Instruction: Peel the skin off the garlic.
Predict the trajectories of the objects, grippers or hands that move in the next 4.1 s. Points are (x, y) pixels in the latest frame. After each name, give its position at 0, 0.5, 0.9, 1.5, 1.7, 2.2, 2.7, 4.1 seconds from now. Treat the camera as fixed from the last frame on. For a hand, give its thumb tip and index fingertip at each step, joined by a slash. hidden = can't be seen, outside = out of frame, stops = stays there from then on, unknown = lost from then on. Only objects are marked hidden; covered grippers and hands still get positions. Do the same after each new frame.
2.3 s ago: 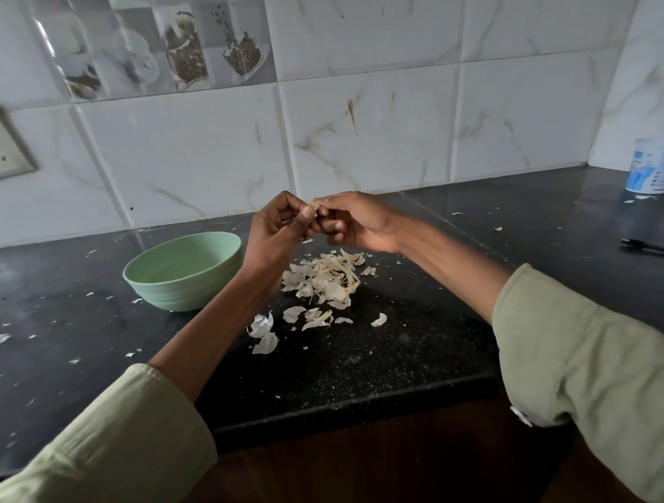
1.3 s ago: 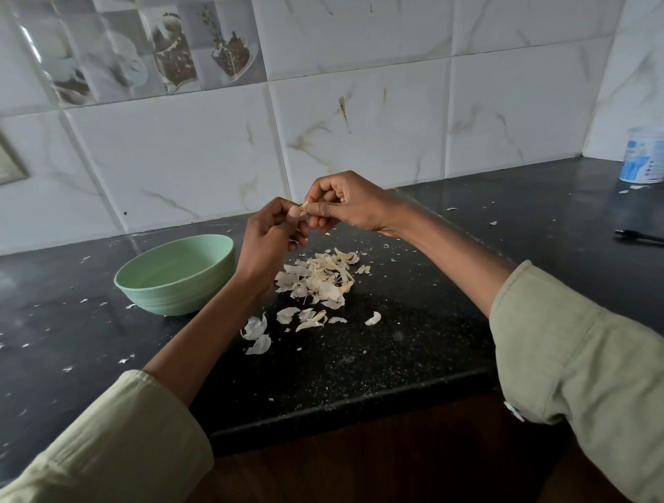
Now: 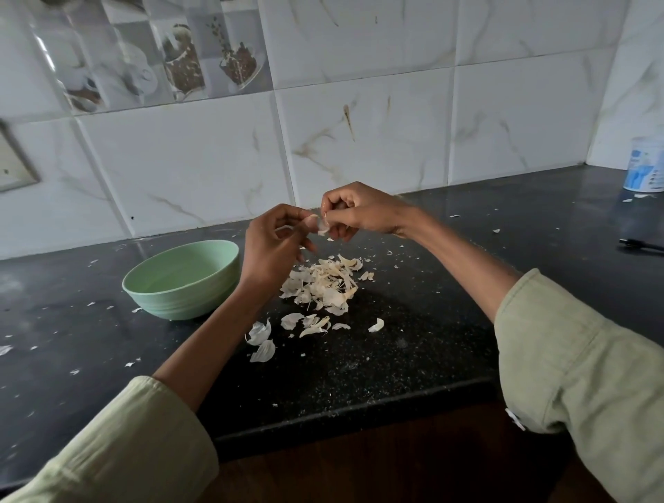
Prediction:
small garlic clove: hidden hidden hidden hidden (349, 263) (324, 231) (324, 229) (328, 237)
left hand: (315, 220)/(309, 222) (305, 212)/(311, 202) (205, 223)/(212, 240) (308, 240)/(318, 244) (320, 229)/(324, 240) (338, 249)/(321, 240) (324, 229)/(322, 229) (324, 243)/(318, 242)
right hand: (322, 223)/(326, 226) (337, 257)/(351, 252) (344, 250)/(350, 248) (346, 269)/(341, 260) (349, 266)/(346, 260) (334, 237)/(327, 226) (324, 233)/(328, 221) (328, 239)/(332, 236)

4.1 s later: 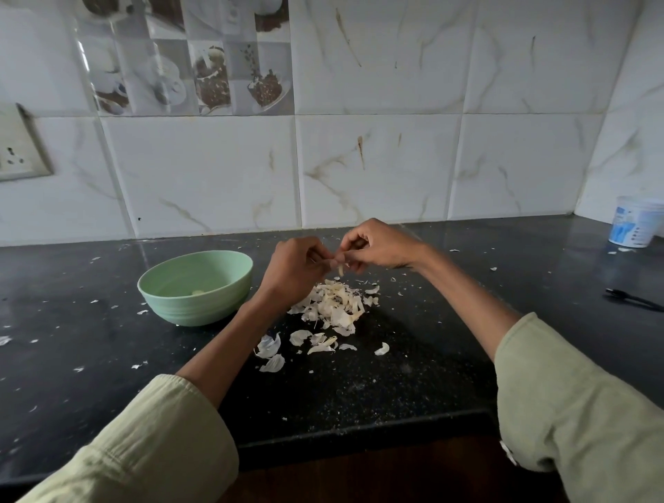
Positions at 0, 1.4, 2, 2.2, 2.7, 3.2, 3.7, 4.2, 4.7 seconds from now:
small garlic clove: (338, 259) (347, 261) (344, 236) (340, 240) (330, 249) (323, 240) (318, 236) (319, 230) (323, 228)
left hand: (333, 264)/(328, 263) (344, 276)/(343, 276) (326, 266)/(332, 264) (325, 268)/(333, 268) (331, 257)/(324, 252) (319, 240)/(319, 245) (312, 233)/(316, 243) (308, 234)/(316, 241) (310, 217)/(323, 242)
right hand: (337, 260)/(341, 258) (352, 260)/(347, 256) (347, 240)/(353, 241) (361, 280)/(360, 278) (333, 248)/(337, 245) (329, 238)/(336, 242) (325, 239)/(327, 232) (330, 229)/(327, 224) (333, 229)/(334, 225)

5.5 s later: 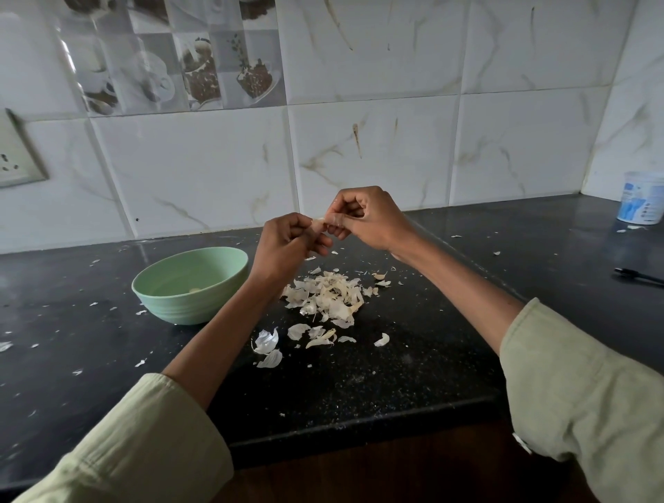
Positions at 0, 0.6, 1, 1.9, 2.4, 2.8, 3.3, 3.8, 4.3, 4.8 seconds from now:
left hand: (320, 224)/(321, 233) (326, 230)/(330, 238) (319, 223)/(321, 236) (317, 227)/(317, 222) (320, 224)/(320, 230) (307, 220)/(307, 224) (309, 221)/(309, 225) (302, 228)/(307, 216) (322, 213)/(316, 236) (302, 224)/(310, 238)
right hand: (328, 221)/(334, 221) (338, 221)/(339, 222) (332, 223)/(331, 224) (328, 217)/(328, 229) (326, 216)/(332, 233) (310, 230)/(317, 231) (321, 229)/(315, 223) (321, 233)/(322, 219) (324, 236)/(326, 225) (310, 225)/(321, 226)

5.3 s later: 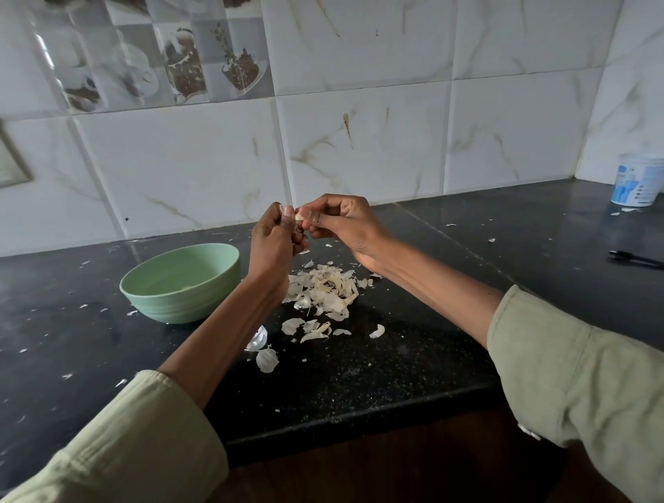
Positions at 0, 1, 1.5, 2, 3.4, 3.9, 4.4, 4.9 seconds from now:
small garlic clove: (298, 217) (302, 214) (303, 215) (336, 213) hidden hidden hidden hidden
left hand: (290, 211)/(297, 223) (297, 205)/(303, 220) (295, 210)/(301, 226) (339, 245)/(319, 242) (233, 245)/(236, 245) (306, 250)/(316, 254) (311, 255)/(319, 263) (314, 254)/(321, 260)
right hand: (304, 217)/(303, 214) (309, 216)/(308, 211) (311, 220)/(309, 214) (337, 218)/(334, 212) (378, 277)/(373, 270) (362, 247)/(364, 247) (371, 267)/(368, 257) (370, 272)/(366, 266)

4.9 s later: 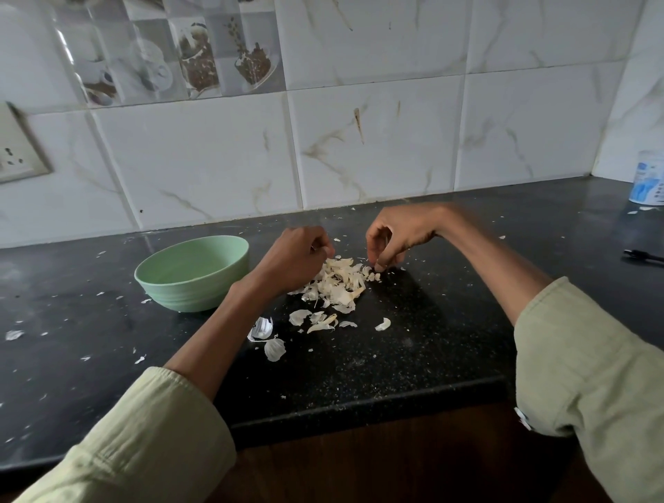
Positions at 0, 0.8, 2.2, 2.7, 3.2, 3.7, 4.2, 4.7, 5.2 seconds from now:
small garlic clove: hidden hidden (363, 256) (350, 233) (358, 254) (356, 251) (345, 240) (334, 229) (326, 229)
pile of papery garlic skins: (335, 284) (335, 284) (335, 284) (335, 284) (335, 284) (335, 284) (348, 277) (334, 280) (334, 280)
left hand: (322, 248)/(329, 253) (309, 229)/(319, 246) (316, 224)/(329, 244) (314, 230)/(328, 247) (315, 229)/(326, 250) (339, 396)/(295, 277) (374, 255)/(338, 228) (339, 233)/(332, 236) (323, 235)/(320, 239)
right hand: (377, 266)/(373, 261) (361, 257)/(359, 252) (362, 262)/(362, 257) (354, 237)/(353, 235) (361, 259)/(360, 254) (358, 250)/(357, 249) (350, 245)/(348, 245) (330, 225)/(337, 231) (327, 229)/(333, 230)

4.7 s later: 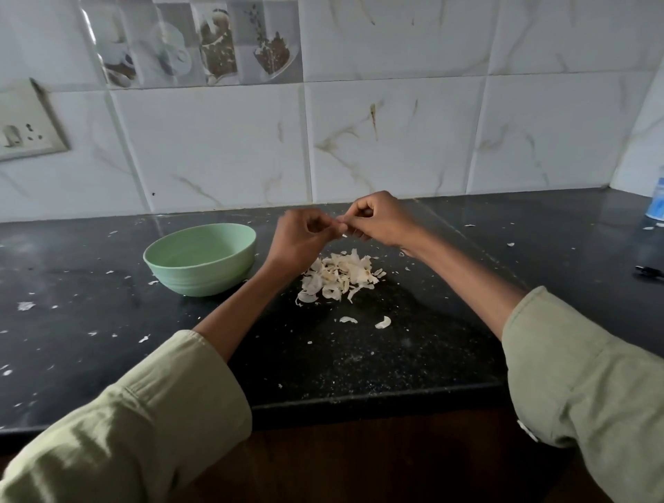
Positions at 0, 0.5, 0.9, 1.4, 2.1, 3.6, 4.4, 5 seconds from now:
small garlic clove: (341, 224) (333, 224) (333, 222) (334, 218) (334, 216) (326, 209) (323, 208) (329, 217)
left hand: (346, 229)/(339, 231) (330, 230)/(327, 234) (331, 224)/(329, 226) (327, 221)/(331, 226) (330, 217)/(330, 223) (321, 213)/(324, 215) stops
right hand: (338, 220)/(344, 227) (334, 224)/(340, 226) (345, 222)/(343, 219) (342, 222)/(339, 218) (341, 216)/(337, 215) (329, 211)/(331, 206) (327, 205)/(326, 219) (333, 212)/(332, 228)

